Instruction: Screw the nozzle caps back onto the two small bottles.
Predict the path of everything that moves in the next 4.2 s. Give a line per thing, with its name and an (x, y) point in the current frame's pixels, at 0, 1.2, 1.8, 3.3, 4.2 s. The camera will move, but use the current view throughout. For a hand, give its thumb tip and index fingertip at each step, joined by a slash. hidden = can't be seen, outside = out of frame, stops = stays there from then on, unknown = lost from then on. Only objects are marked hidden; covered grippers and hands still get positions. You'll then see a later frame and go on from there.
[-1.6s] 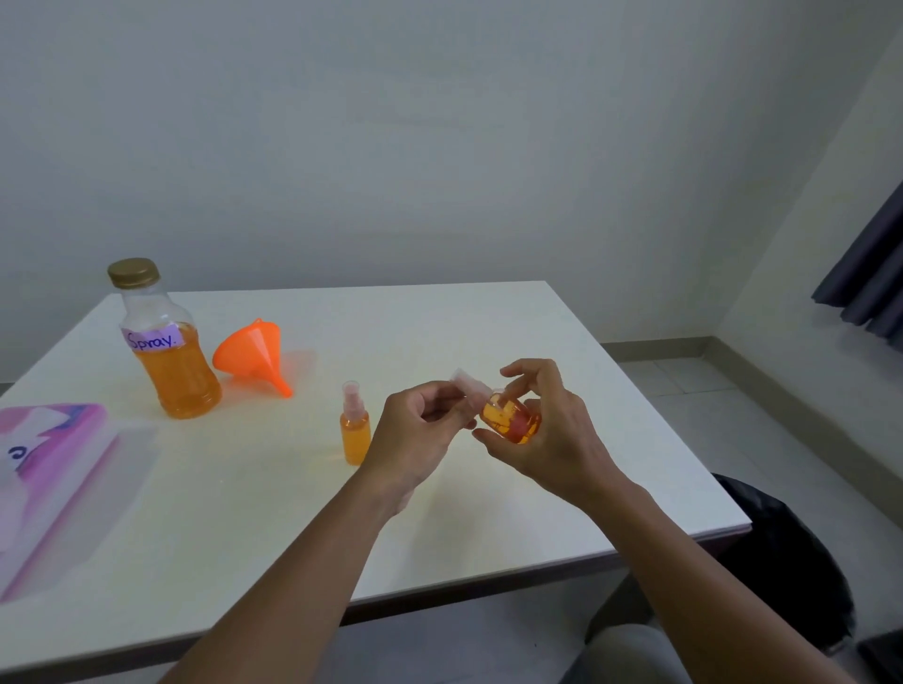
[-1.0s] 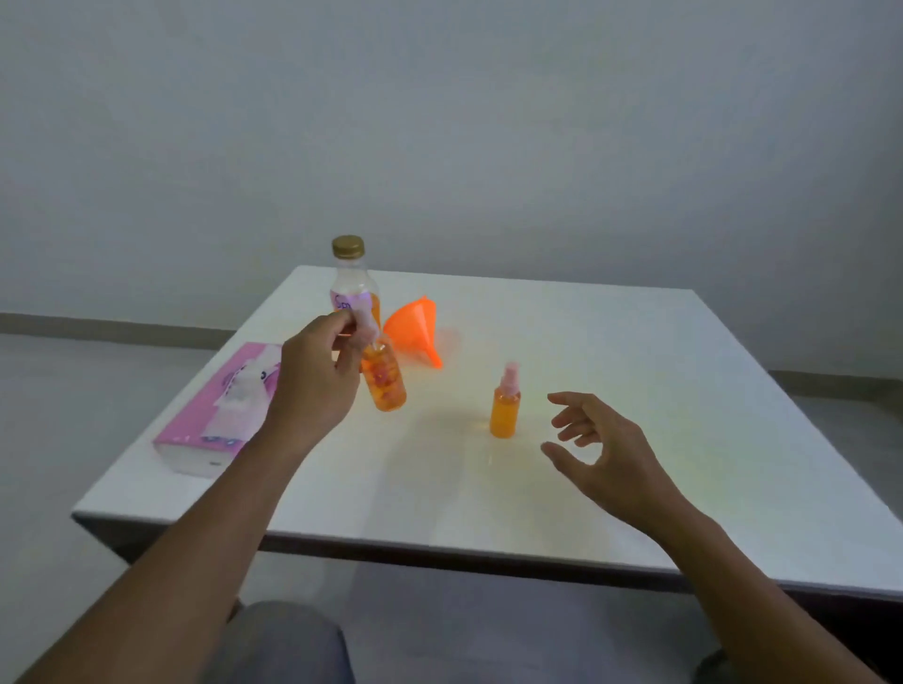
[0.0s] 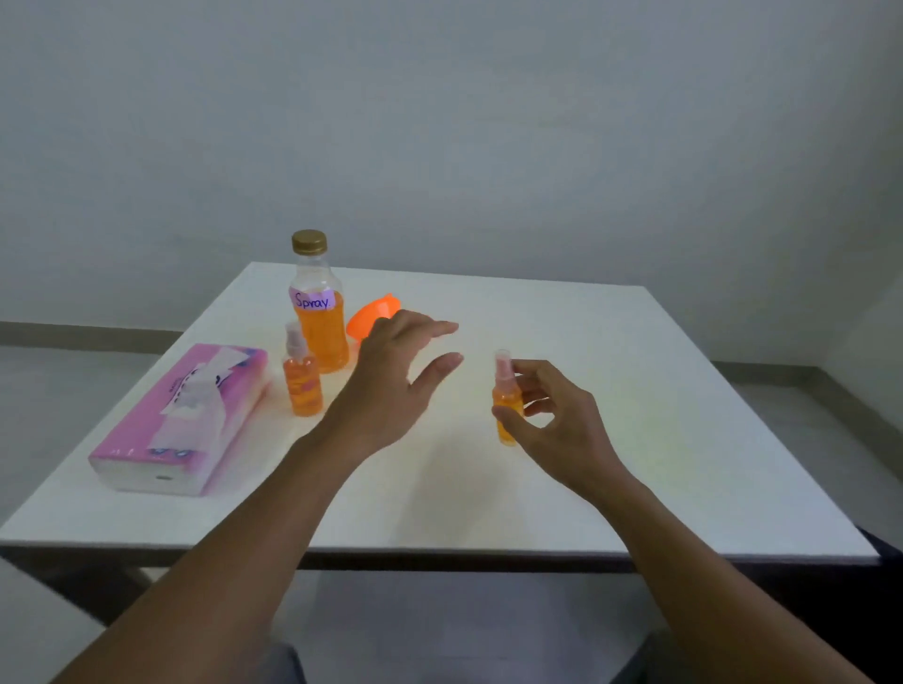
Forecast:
slim small spray bottle with pink nozzle: (506, 402) (624, 410) (676, 386) (651, 371) (660, 378)
left hand: (457, 353)/(456, 329) (611, 357)/(620, 395) (510, 394)/(509, 409) (494, 430)/(492, 426) (495, 432)/(491, 428)
right hand: (495, 406)/(506, 368) (616, 397)/(626, 411) (666, 366)/(666, 336) (622, 365)/(648, 327) (648, 373)/(657, 342)

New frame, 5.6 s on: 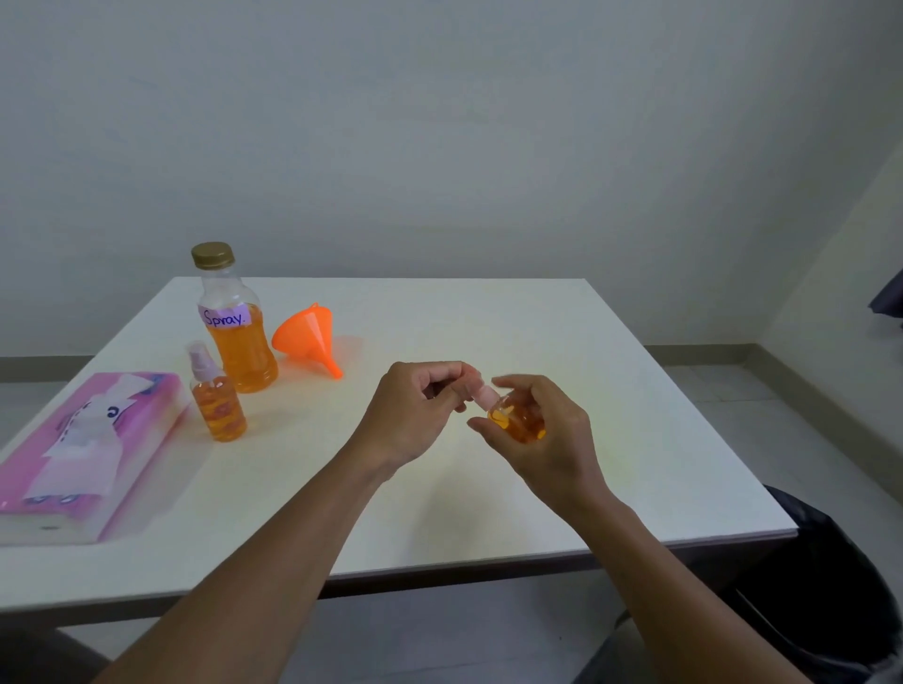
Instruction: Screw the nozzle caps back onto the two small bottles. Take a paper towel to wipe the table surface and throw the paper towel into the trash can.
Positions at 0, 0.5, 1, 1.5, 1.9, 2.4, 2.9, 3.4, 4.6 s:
slim small spray bottle with pink nozzle: (509, 416) (282, 426) (205, 444) stops
white paper towel: (80, 454) (80, 454) (80, 454) (84, 452) (87, 451) (16, 405) (62, 308) (425, 407) (413, 448)
left hand: (478, 375)/(484, 384) (245, 370)/(259, 361) (183, 396)/(188, 380) (140, 441)/(115, 399) (81, 467)/(63, 462) outside outside (371, 395)/(381, 385) (347, 430)/(362, 409)
right hand: (472, 427)/(499, 381) (390, 474)/(389, 444) (334, 476)/(318, 467) (311, 490)/(291, 486) (205, 524)/(186, 517) (110, 419)/(76, 372) (67, 282)/(99, 298) (459, 417)/(446, 397) (456, 445)/(426, 424)

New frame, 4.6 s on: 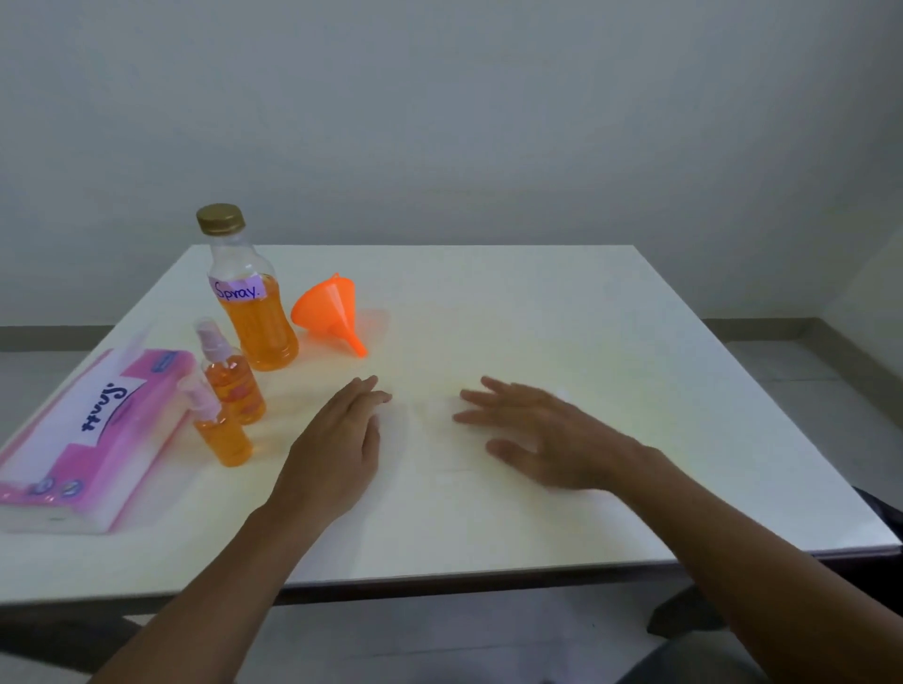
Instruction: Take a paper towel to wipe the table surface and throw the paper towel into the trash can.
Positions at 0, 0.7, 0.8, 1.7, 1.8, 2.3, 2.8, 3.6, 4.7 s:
white paper towel: (444, 437) (416, 361) (447, 371) (477, 378) (529, 377) (453, 339) (570, 389) (454, 412) (473, 436)
left hand: (372, 417)/(388, 392) (356, 424)/(350, 382) (356, 422)/(351, 383) (356, 424)/(352, 386) (355, 426)/(351, 387) (357, 424)/(352, 387) (353, 430)/(352, 397) (353, 427)/(351, 392) (370, 445)/(366, 408)
right hand: (493, 436)/(459, 412) (447, 379)/(428, 352) (482, 396)/(454, 370) (556, 410)/(494, 364) (594, 416)/(538, 362) (489, 368)/(457, 339) (634, 426)/(584, 374) (530, 425)/(459, 392) (549, 449)/(483, 421)

